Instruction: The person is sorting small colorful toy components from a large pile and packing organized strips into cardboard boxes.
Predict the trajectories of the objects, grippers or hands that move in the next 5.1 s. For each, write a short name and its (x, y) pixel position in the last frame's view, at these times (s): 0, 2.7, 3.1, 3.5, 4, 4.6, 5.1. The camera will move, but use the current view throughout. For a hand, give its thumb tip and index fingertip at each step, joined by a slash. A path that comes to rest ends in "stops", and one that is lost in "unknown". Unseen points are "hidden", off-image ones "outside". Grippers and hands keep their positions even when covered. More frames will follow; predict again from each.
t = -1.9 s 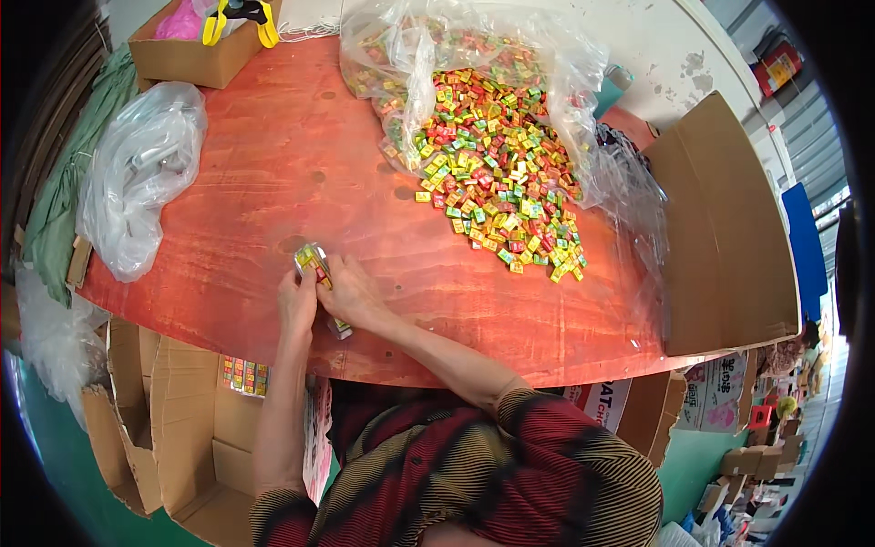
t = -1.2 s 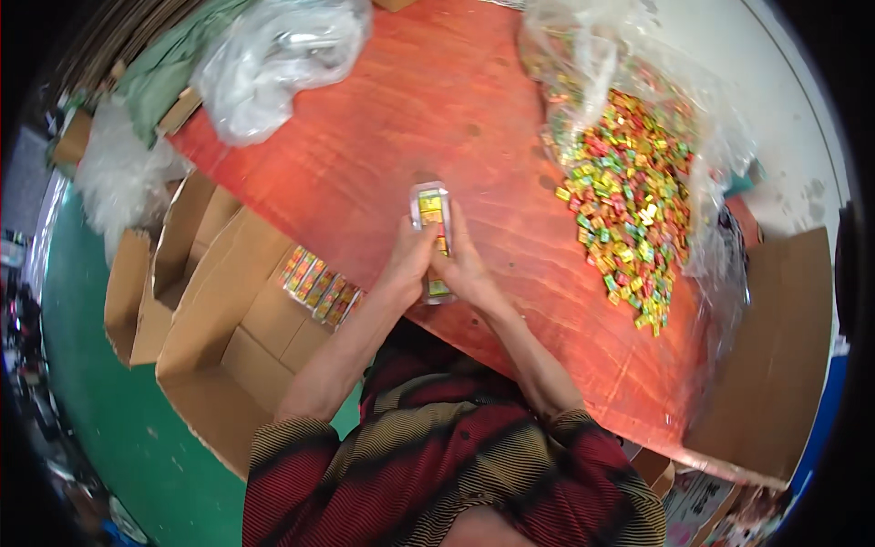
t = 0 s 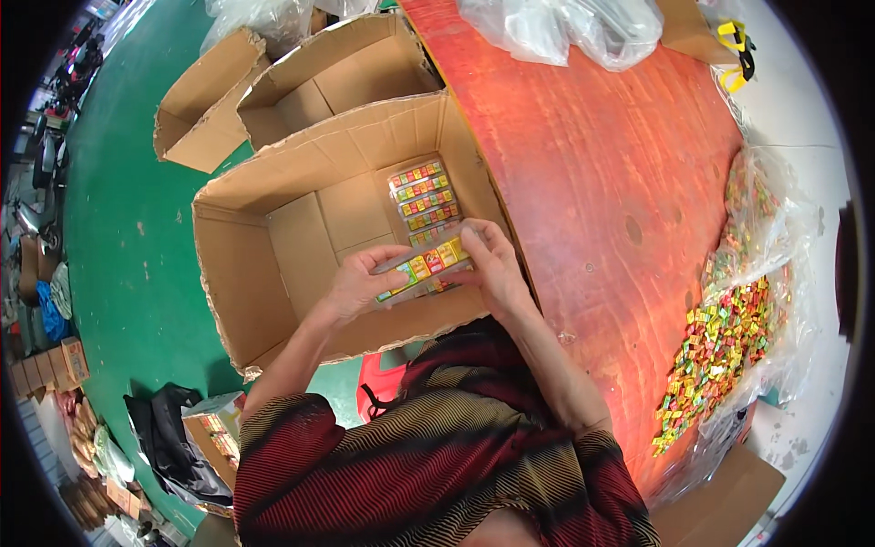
stack of filled clear strip packs: (424, 265) (419, 153) (424, 130) (424, 130) hidden hidden hidden
left hand: (408, 280)/(412, 254) (401, 172)/(396, 171) (421, 194)/(399, 177) (403, 197)/(389, 185) (529, 155)/(535, 146) (599, 362)/(642, 345) (647, 374)/(675, 366)
right hand: (466, 230)/(465, 219) (516, 263)/(516, 245) (515, 261)/(516, 240) (484, 253)/(482, 239) (505, 216)/(507, 206) (631, 429)/(654, 437) (668, 376)/(675, 379)

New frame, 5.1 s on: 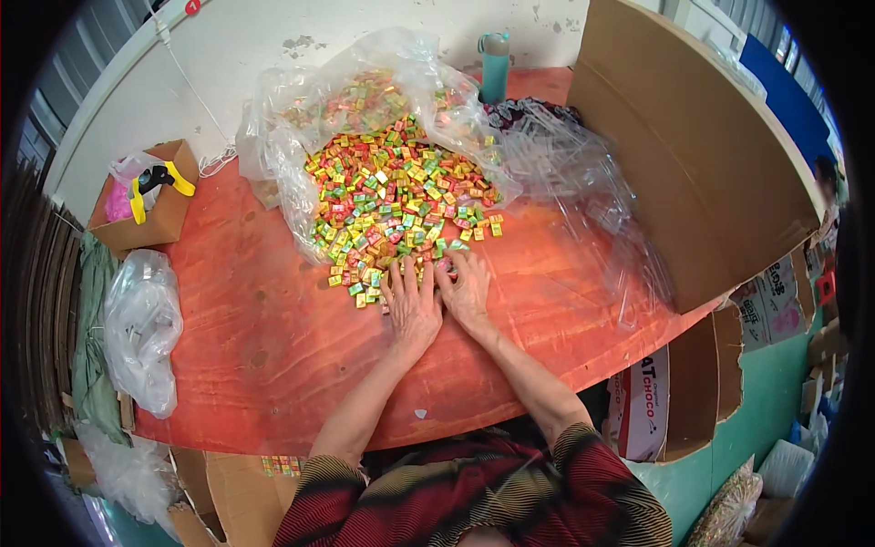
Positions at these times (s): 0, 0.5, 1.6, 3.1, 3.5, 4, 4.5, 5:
pile of small colorful blocks: (396, 198) (392, 205) (406, 230) (385, 207) (391, 190) (395, 193) (390, 186) (394, 196)
left hand: (440, 296)/(428, 263) (381, 242)/(359, 222) (356, 143)/(333, 138) (362, 317)/(324, 288) (387, 271)/(355, 242) (371, 283)/(335, 258) (388, 288)/(357, 262) (400, 307)/(378, 280)
right hand: (441, 269)/(450, 254) (388, 202)/(380, 196) (446, 114)/(443, 113) (428, 339)/(417, 286) (412, 302)/(403, 253) (470, 248)/(488, 217) (396, 274)/(396, 259) (565, 286)/(586, 263)

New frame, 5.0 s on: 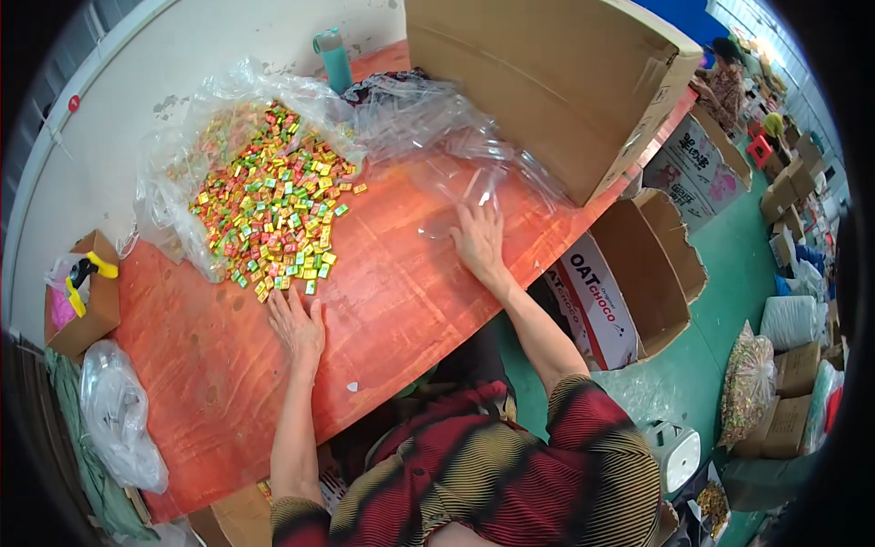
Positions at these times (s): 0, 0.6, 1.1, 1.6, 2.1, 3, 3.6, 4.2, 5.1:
pile of small colorful blocks: (273, 198) (273, 198) (273, 198) (273, 198) (264, 205) (267, 221) stops
clear plastic strip tray: (474, 196) (457, 205) (354, 319) (341, 364) (341, 364) (355, 368) (362, 364) stops
left hand: (317, 303)/(290, 286) (324, 298)/(300, 282) (325, 346)/(298, 328) (323, 305)/(299, 285) (299, 266)/(289, 247) (361, 387)/(339, 367) (366, 382)/(346, 362) (321, 313)/(295, 285) (315, 333)/(304, 320)
right hand: (463, 227)/(474, 198) (458, 229)/(454, 220) (415, 323)/(400, 321) (395, 227)/(379, 212) (301, 254)/(283, 243) (419, 284)/(408, 272) (453, 264)/(447, 252) (327, 313)/(311, 299) (321, 312)/(317, 302)

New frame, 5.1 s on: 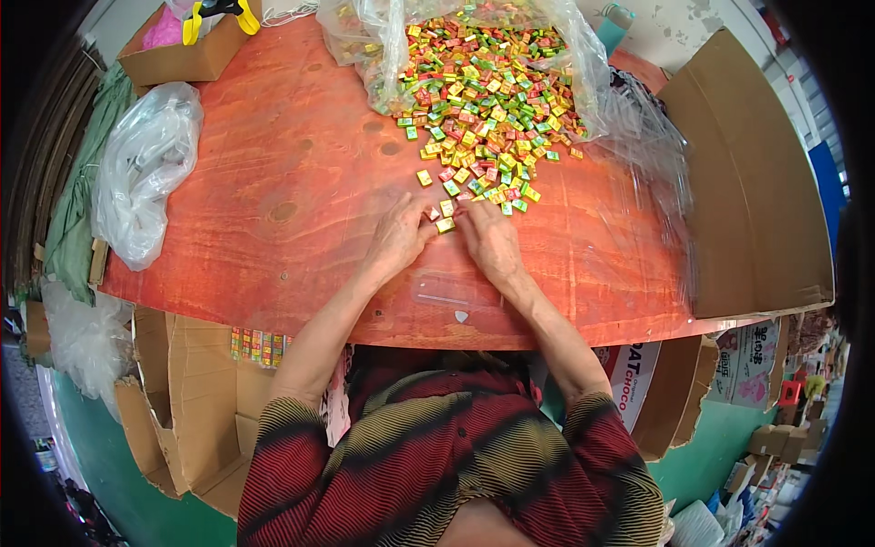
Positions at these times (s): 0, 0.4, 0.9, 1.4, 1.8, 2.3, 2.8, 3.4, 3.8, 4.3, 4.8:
small green block: hidden hidden hidden hidden hidden hidden hidden (505, 207) (505, 207) (505, 208) (492, 246)
left hand: (434, 230)/(433, 211) (434, 230)/(438, 217) (428, 247)/(431, 235) (440, 254)/(442, 223) (435, 248)/(442, 226) (417, 256)/(422, 220) (449, 254)/(450, 219) (463, 249)/(461, 230) stops
right hand: (462, 219)/(465, 207) (472, 236)/(480, 228) (459, 243)/(462, 224) (463, 217)/(462, 201) (455, 192)/(458, 184) (449, 247)/(448, 213) (461, 245)/(454, 228) (490, 251)/(490, 246) (517, 228)/(515, 213) (516, 225)/(508, 209) (506, 262)/(495, 247)

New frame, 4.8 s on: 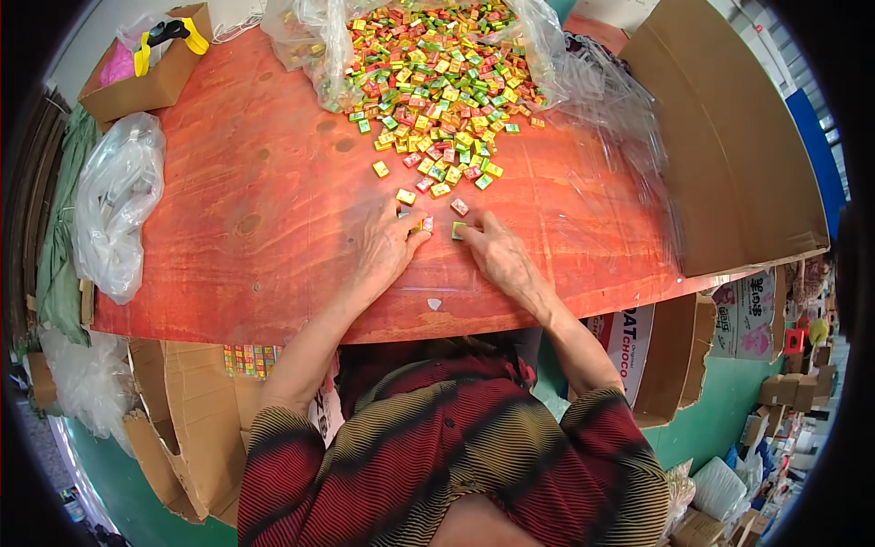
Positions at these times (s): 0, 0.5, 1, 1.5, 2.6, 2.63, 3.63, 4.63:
clear plastic strip tray: (435, 280) (435, 280) (435, 280) (435, 280) (435, 280) (435, 280) (435, 280) (405, 261)
small red block: (428, 224) (424, 229) (426, 228) (431, 229) (283, 245) stops
small pink block: (459, 206) (460, 207) (468, 223) (455, 225) (456, 224) (456, 224) (432, 228) hidden
small green block: (483, 181) (483, 181) (483, 181) (483, 181) (483, 181) (483, 181) (442, 229) hidden
left hand: (428, 237)/(425, 216) (422, 241)/(419, 222) (424, 242)/(422, 221) (430, 245)/(428, 223) (419, 245)/(417, 213) (415, 246)/(414, 213) (423, 246)/(421, 222) (420, 314)/(403, 264)
right hand: (476, 244)/(463, 230) (474, 211)/(462, 199) (475, 235)/(465, 213) (466, 231)/(461, 208) (488, 222)/(481, 188) (487, 225)/(480, 190) (451, 246)/(446, 222) (429, 321)/(431, 269)

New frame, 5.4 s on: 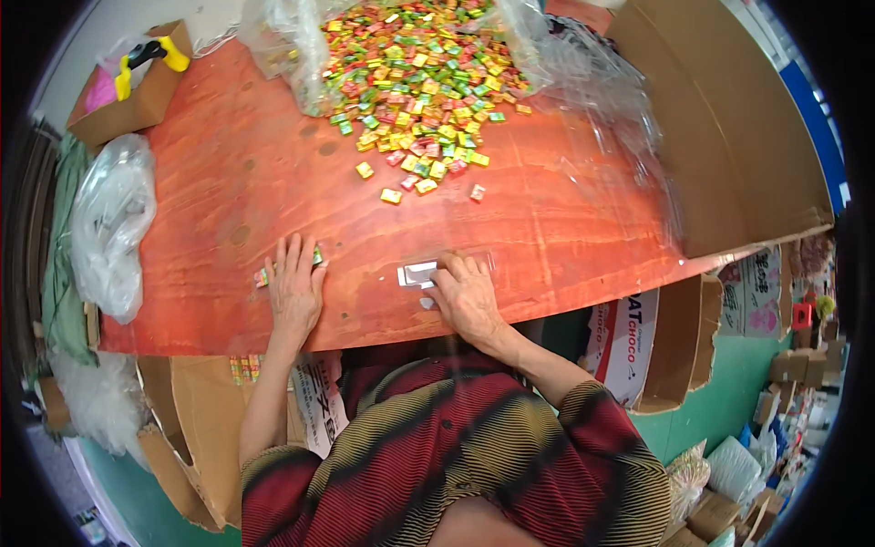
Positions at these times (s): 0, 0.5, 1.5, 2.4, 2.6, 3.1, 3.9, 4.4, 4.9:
clear plastic strip tray: (290, 265) (271, 252) stops
clear plastic strip tray: (444, 271) (419, 279) stops
small green block: (316, 254) (311, 249) (300, 236) stops
left hand: (323, 269)/(312, 238) (352, 251)/(336, 216) (391, 221)/(385, 204) (393, 236)/(390, 215) (393, 236)/(391, 214) (391, 236)/(396, 212) (391, 242)/(391, 218) (388, 241)/(385, 215) (387, 255)/(384, 218)
right hand: (436, 293)/(436, 273) (434, 205)/(430, 177) (418, 208)/(409, 192) (417, 221)/(417, 208) (408, 224)/(402, 215) (419, 238)/(423, 226) (431, 216)/(428, 198) (416, 186)/(420, 183) (417, 239)/(414, 206)

